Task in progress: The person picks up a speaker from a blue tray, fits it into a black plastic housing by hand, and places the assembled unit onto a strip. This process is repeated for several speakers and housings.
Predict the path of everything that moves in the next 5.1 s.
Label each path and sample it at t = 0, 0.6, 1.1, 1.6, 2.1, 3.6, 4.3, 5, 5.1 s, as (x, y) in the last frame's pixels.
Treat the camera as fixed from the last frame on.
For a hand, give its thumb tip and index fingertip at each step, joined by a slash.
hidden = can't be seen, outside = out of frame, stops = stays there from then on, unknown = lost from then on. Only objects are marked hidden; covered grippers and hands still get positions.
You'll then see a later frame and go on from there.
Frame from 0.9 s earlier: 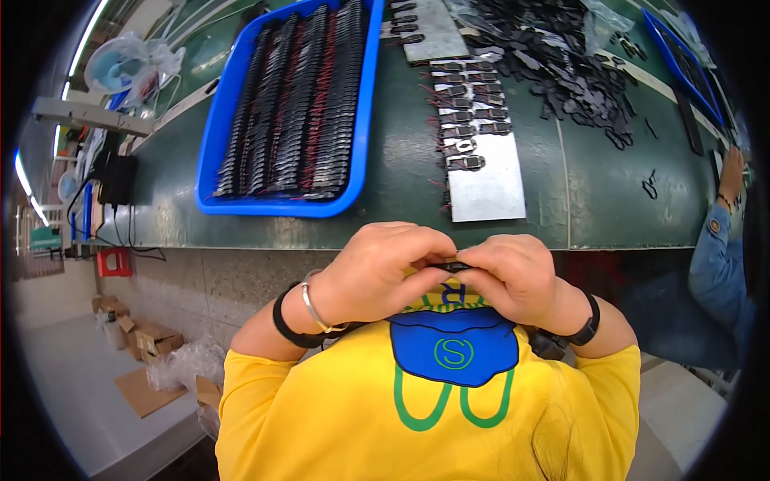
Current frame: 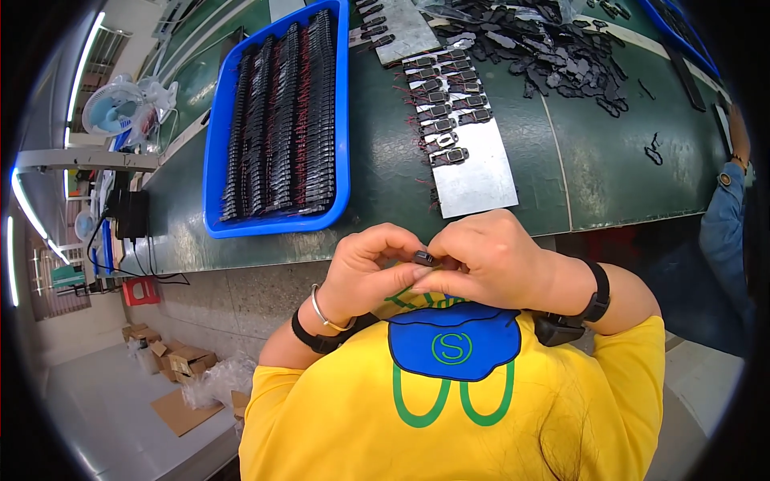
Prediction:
black assembled speaker unit: (425, 257) (435, 269) (281, 217) hidden hidden hidden hidden hidden hidden
small black speaker with red wires: (449, 156) (449, 156) (449, 156) (449, 156) (449, 156) (456, 221) (452, 209) (454, 225) (457, 229)
left hand: (418, 273)/(419, 253) (421, 284)/(422, 265) (271, 224)/(269, 215) (273, 227)/(279, 217) (307, 299)/(318, 290) (446, 241)/(451, 226) (431, 222)/(443, 204) (432, 216)/(441, 221) (429, 222)/(435, 228)
right hand: (423, 289)/(442, 260) (435, 283)/(447, 267) (506, 227)/(516, 222) (513, 211)/(523, 205) (542, 167)/(545, 157) (467, 232)/(460, 212) (474, 224)/(470, 211) (473, 243)/(472, 219) (486, 233)/(493, 207)

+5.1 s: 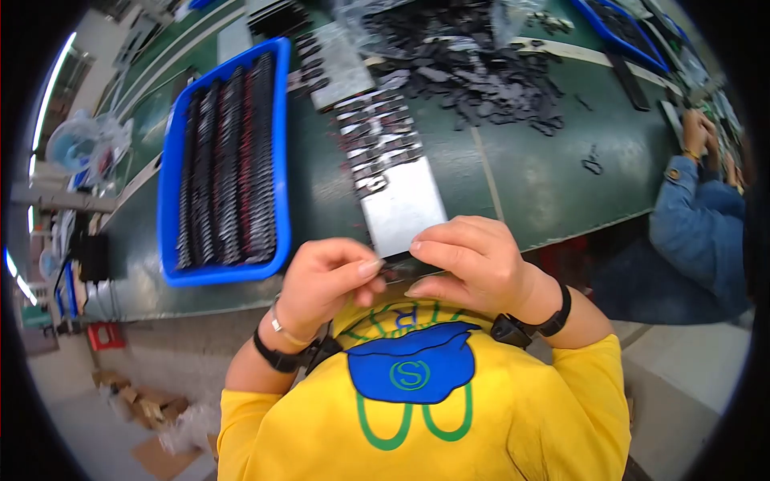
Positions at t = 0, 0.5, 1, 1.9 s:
small black speaker with red wires: (395, 267) (395, 290) (396, 291) (391, 254)
flat black housing piece: hidden (538, 127) (532, 146) (483, 216)
left hand: (369, 263)/(376, 267) (361, 278)/(367, 280) (362, 279)/(368, 282) (362, 248)/(372, 252)
right hand: (424, 267)/(427, 244) (547, 134)/(551, 122) (543, 149)/(542, 140) (489, 227)/(486, 203)

